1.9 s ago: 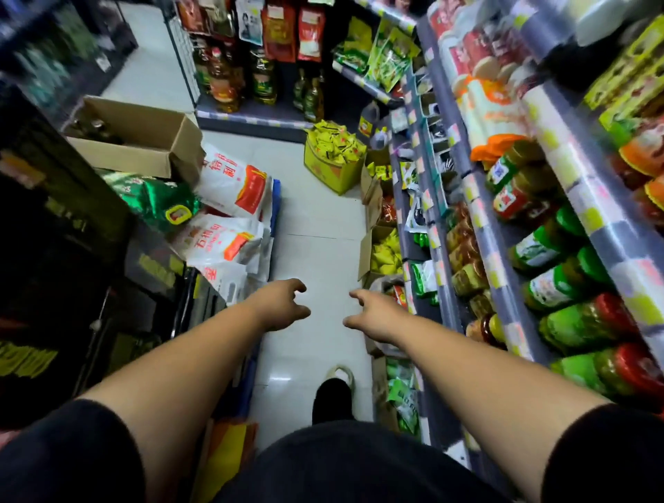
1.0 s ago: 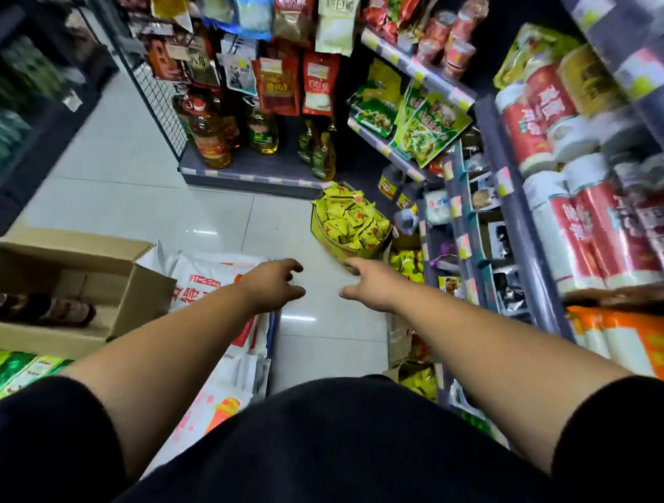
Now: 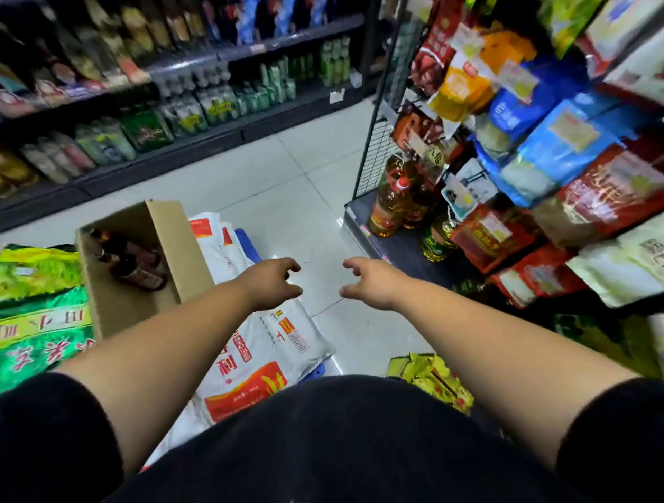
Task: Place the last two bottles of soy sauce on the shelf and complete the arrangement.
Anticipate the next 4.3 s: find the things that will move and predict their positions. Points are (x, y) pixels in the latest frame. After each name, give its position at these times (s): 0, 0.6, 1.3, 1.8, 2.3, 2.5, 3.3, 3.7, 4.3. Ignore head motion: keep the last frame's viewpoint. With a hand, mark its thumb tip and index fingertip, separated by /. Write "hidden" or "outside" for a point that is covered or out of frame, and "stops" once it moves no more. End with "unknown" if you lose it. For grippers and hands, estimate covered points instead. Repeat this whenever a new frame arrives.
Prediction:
dark soy sauce bottle with red and white label: (138, 273) (138, 273) (138, 273) (128, 267) (132, 269) (127, 269) outside outside outside
dark soy sauce bottle with red and white label: (129, 249) (129, 249) (129, 249) (117, 248) (126, 253) (120, 241) (51, 424) outside outside
left hand: (301, 288)/(298, 267) (206, 265)/(183, 261) (156, 263)/(126, 270) (126, 241)/(90, 252) (110, 256)/(91, 257) (101, 252)/(80, 254) outside outside unknown
right hand: (338, 292)/(345, 261) (237, 220)/(211, 208) (149, 226)/(116, 220) (111, 233)/(79, 233) (108, 235)/(88, 241) (94, 223)/(71, 226) outside outside unknown

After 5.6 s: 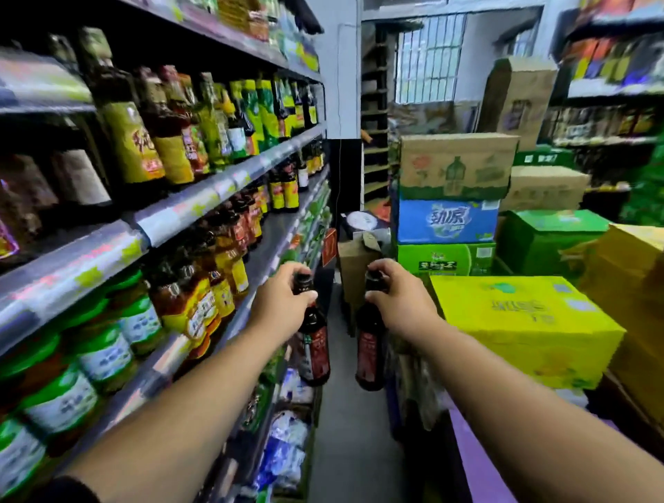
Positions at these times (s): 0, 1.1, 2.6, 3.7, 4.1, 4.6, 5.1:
dark soy sauce bottle with red and white label: (311, 335) (293, 195) (272, 200) (269, 199) (267, 199) stops
dark soy sauce bottle with red and white label: (371, 335) (309, 191) (283, 193) (278, 196) (276, 196) (274, 198) (270, 199)
left hand: (316, 296)/(312, 276) (292, 183)/(288, 172) (275, 205)/(267, 184) (276, 213)/(265, 189) (276, 213)/(264, 191) (276, 213)/(264, 191) (273, 214)/(259, 193)
right hand: (364, 295)/(366, 271) (305, 179)/(303, 167) (280, 197)/(277, 173) (280, 210)/(276, 187) (279, 212)/(278, 190) (280, 215)/(277, 195) (277, 215)/(274, 197)

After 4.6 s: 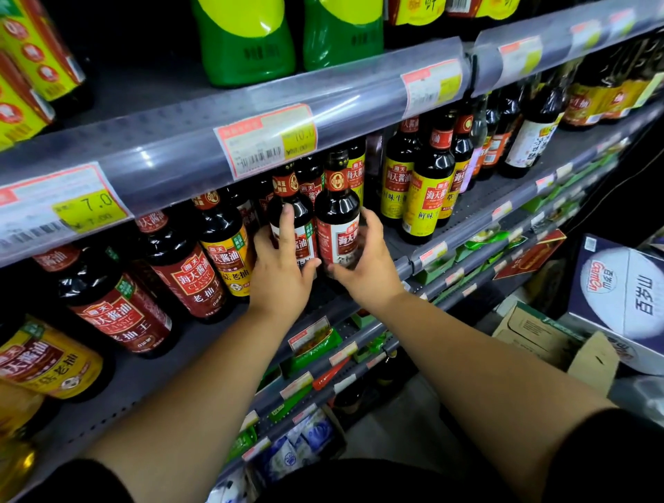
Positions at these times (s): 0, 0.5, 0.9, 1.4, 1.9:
dark soy sauce bottle with red and white label: (338, 216) (335, 212) (331, 209) (326, 209) (325, 212)
left hand: (316, 259)/(286, 205) (313, 256)/(277, 204) (315, 261)/(284, 210) (312, 255)/(276, 206) (325, 291)/(304, 244)
right hand: (327, 267)/(361, 207) (331, 258)/(356, 204) (328, 254)/(345, 197) (328, 251)/(348, 193) (334, 269)/(341, 220)

